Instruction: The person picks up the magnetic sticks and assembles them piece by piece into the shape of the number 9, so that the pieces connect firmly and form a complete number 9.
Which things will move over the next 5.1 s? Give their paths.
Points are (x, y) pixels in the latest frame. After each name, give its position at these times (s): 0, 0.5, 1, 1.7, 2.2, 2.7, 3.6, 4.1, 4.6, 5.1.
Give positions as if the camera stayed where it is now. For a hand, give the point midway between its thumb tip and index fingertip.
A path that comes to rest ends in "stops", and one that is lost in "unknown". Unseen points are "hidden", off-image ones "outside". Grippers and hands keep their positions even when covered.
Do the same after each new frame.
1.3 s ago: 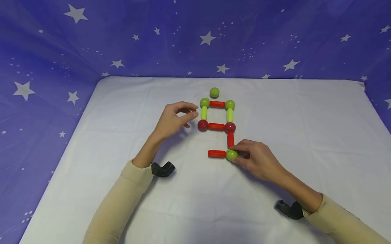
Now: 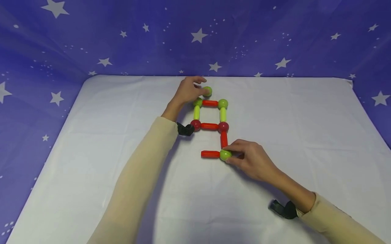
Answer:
green magnetic ball: (207, 91) (208, 91) (206, 90) (200, 89) (201, 92) (202, 94) (200, 101) (198, 105) (196, 110) (196, 114)
left hand: (207, 86) (208, 90) (206, 89) (200, 87) (203, 90) (204, 93) (203, 100) (201, 105) (199, 110) (198, 114)

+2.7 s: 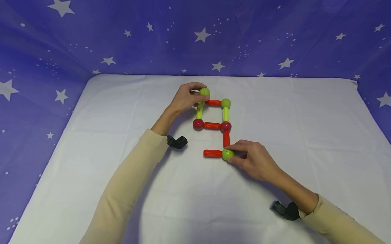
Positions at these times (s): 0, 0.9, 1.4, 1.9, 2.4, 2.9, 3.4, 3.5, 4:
green magnetic ball: (205, 94) (203, 100) (201, 104) (199, 109) (199, 113) (196, 116) (196, 118) (195, 119) (192, 128)
left hand: (207, 93) (206, 99) (203, 104) (202, 109) (201, 114) (198, 116) (197, 119) (197, 120) (195, 130)

